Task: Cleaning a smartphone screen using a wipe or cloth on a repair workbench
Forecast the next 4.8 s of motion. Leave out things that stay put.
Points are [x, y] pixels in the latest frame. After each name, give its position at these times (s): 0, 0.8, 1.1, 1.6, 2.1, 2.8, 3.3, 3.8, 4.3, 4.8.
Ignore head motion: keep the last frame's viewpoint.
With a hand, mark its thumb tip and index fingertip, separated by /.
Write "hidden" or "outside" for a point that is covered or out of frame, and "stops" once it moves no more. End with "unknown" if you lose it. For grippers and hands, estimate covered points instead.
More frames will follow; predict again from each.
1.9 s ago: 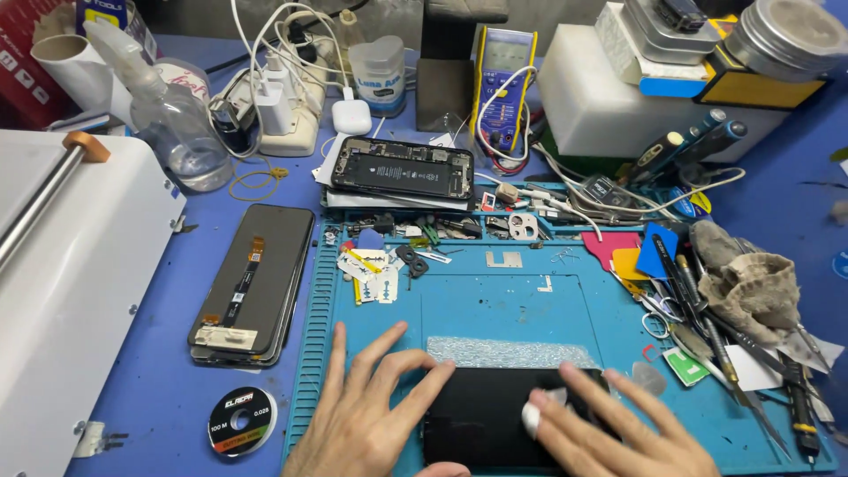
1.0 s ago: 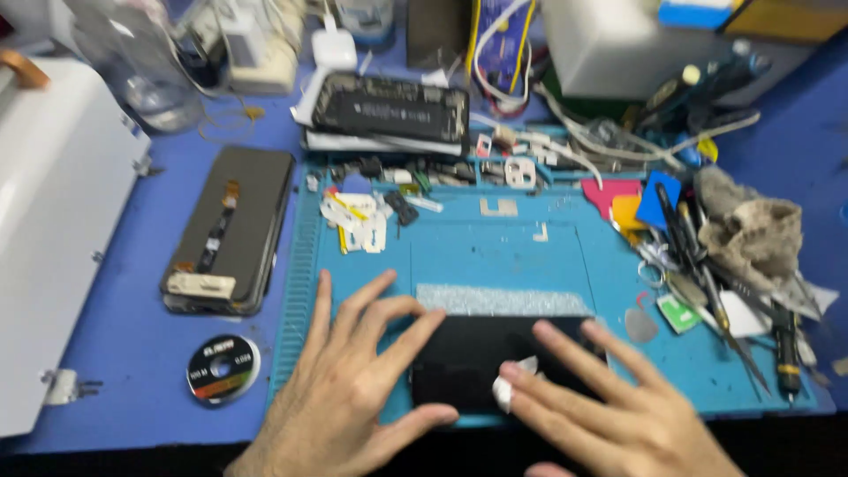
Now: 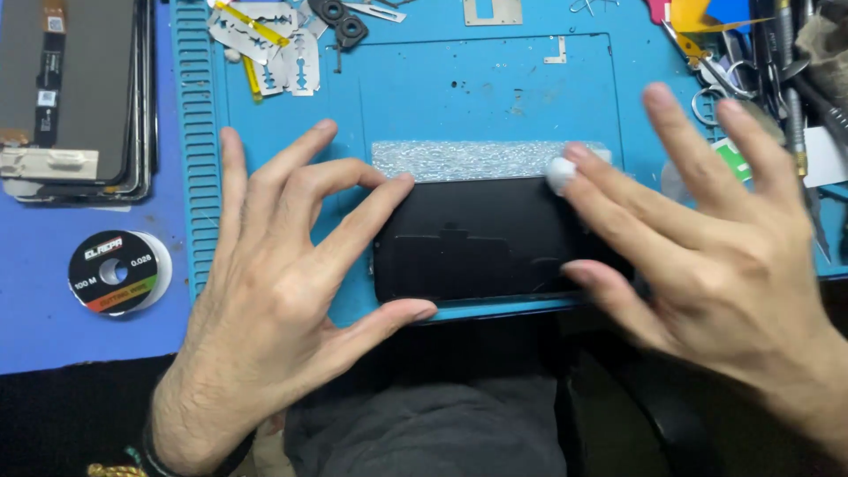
white cleaning wipe: [564, 174] [494, 193] [446, 197] [433, 200] [421, 224] [395, 249] [395, 262] [380, 272] [401, 212] [403, 207]
left hand: [438, 307]/[403, 183] [437, 311]/[390, 184] [448, 320]/[351, 145] [451, 326]/[357, 147] [465, 328]/[327, 139] [460, 325]/[316, 135] [459, 326]/[308, 141] [455, 322]/[314, 157] [468, 333]/[324, 149] [465, 315]/[314, 142]
right hand: [566, 262]/[560, 171] [522, 275]/[491, 189] [469, 287]/[441, 196] [466, 280]/[432, 196] [464, 302]/[417, 217] [435, 341]/[395, 247] [430, 348]/[393, 260] [412, 376]/[381, 281] [440, 310]/[404, 206] [446, 286]/[407, 204]

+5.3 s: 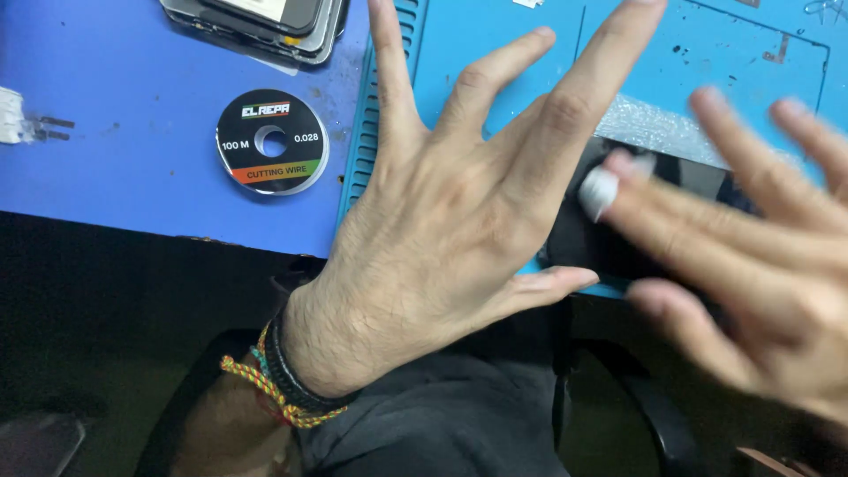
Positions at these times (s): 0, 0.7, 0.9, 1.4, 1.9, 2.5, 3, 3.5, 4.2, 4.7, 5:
white cleaning wipe: [600, 191] [563, 234] [633, 190] [581, 191] [631, 248] [720, 239] [575, 254] [601, 270] [642, 261] [764, 279] [776, 268]
left hand: [583, 297]/[631, 46] [568, 278]/[624, 70] [593, 278]/[626, 71] [588, 287]/[648, 67] [581, 338]/[666, 72] [590, 319]/[672, 73] [586, 302]/[669, 80] [660, 306]/[673, 84] [693, 349]/[676, 88] [625, 271]/[634, 135] [624, 281]/[623, 140]
right hand: [642, 287]/[603, 188] [600, 350]/[566, 241] [661, 298]/[633, 188] [602, 280]/[575, 191] [643, 344]/[627, 244] [719, 339]/[721, 232] [580, 359]/[575, 261] [603, 366]/[601, 276] [647, 363]/[627, 257] [765, 398]/[753, 285] [789, 365]/[796, 248]

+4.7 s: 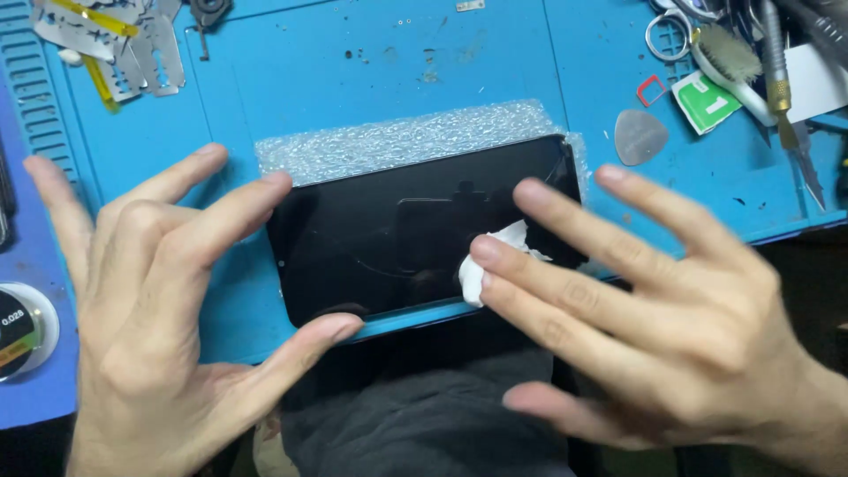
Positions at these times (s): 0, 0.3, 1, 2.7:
white cleaning wipe: [482, 268] [511, 243] [415, 273] [351, 200]
left hand: [351, 311]/[274, 183] [366, 315]/[279, 188] [364, 320]/[271, 190] [364, 328]/[209, 161]
right hand: [506, 406]/[475, 279] [556, 346]/[520, 215] [458, 400]/[413, 289] [403, 279]/[355, 194]

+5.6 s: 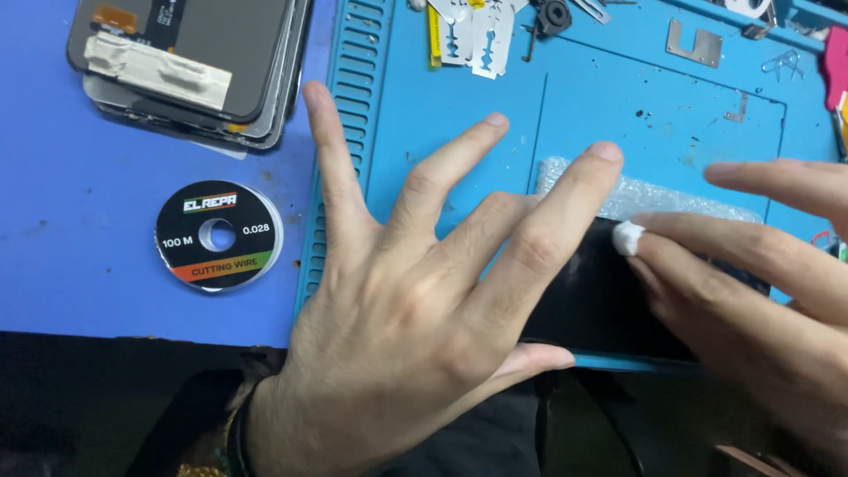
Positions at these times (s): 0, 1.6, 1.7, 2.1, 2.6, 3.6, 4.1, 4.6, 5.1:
white cleaning wipe: [627, 238] hidden hidden hidden outside outside stops
black smartphone with cracked screen: [643, 291] [643, 291] [643, 291] [643, 291] [643, 291] [643, 291] [671, 283] [653, 279] [672, 286]
left hand: [564, 377]/[604, 157] [610, 359]/[616, 203] [601, 355]/[610, 198] [625, 333]/[605, 212] [620, 353]/[662, 238] [621, 353]/[671, 246] [626, 355]/[673, 234] [624, 354]/[678, 240] [623, 356]/[690, 198]

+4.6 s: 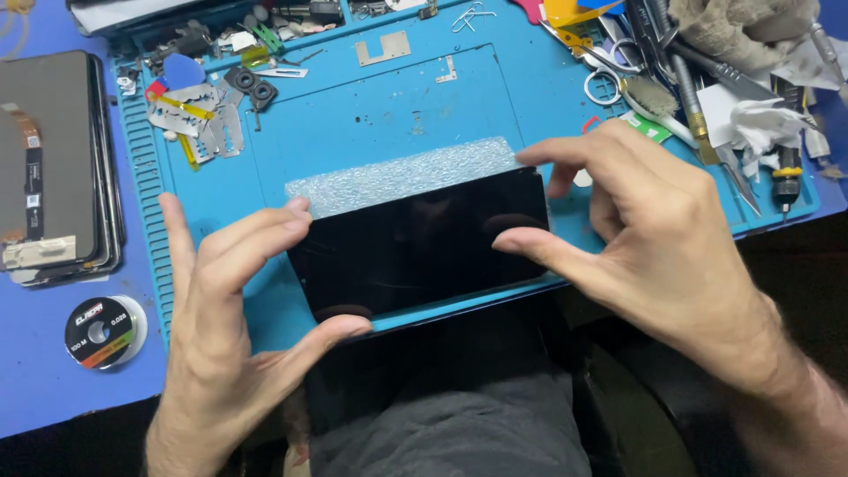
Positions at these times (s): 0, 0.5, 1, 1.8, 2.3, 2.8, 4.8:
white cleaning wipe: [765, 129] [765, 129] hidden hidden hidden hidden [750, 104]
black smartphone with cracked screen: [421, 246] [423, 247] [421, 249] [482, 225] [508, 225] [436, 237] [427, 264]
left hand: [365, 320]/[292, 231] [365, 322]/[279, 202] [361, 316]/[257, 194] [405, 338]/[225, 203] [423, 328]/[237, 193] [422, 326]/[238, 194] [356, 296]/[314, 246]
right hand: [504, 238]/[531, 158] [588, 133]/[556, 147] [554, 163]/[557, 166] [576, 160]/[580, 164] [602, 156]/[609, 161] [391, 360]/[383, 217] [769, 109]/[784, 77]

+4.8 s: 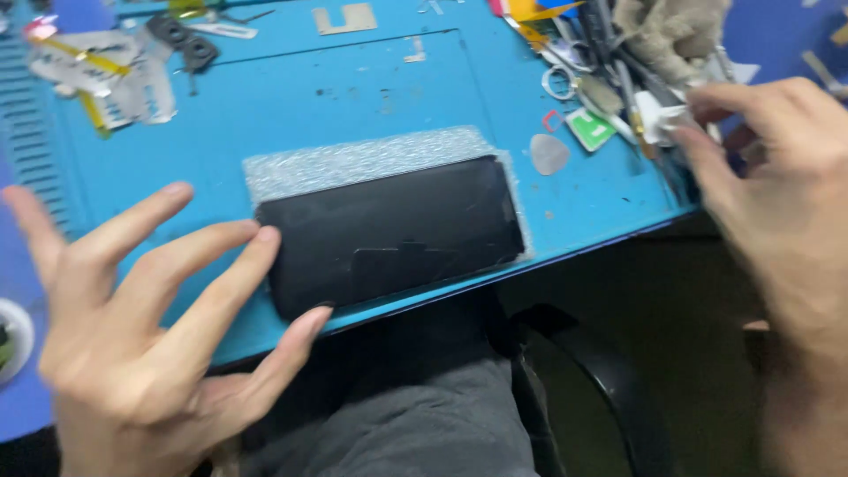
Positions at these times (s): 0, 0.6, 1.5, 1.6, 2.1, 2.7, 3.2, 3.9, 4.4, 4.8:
white cleaning wipe: [669, 119] [419, 250] hidden hidden hidden hidden [275, 246] [253, 230] [256, 256] [259, 277]
left hand: [327, 303]/[274, 247] [361, 329]/[153, 176] [361, 318]/[168, 173] [360, 329]/[165, 186] [358, 326]/[157, 182] [360, 323]/[157, 174] [367, 324]/[173, 171] [373, 339]/[186, 180] [369, 334]/[175, 175] [370, 335]/[167, 169]
right hand: [681, 124]/[695, 98] [410, 245]/[406, 243] [297, 243]/[264, 251] [299, 227]/[261, 240] [307, 258]/[284, 261] [295, 256]/[272, 289] [271, 250]/[258, 272] [266, 232]/[257, 254] [262, 247]/[246, 257] [262, 261]/[252, 272]

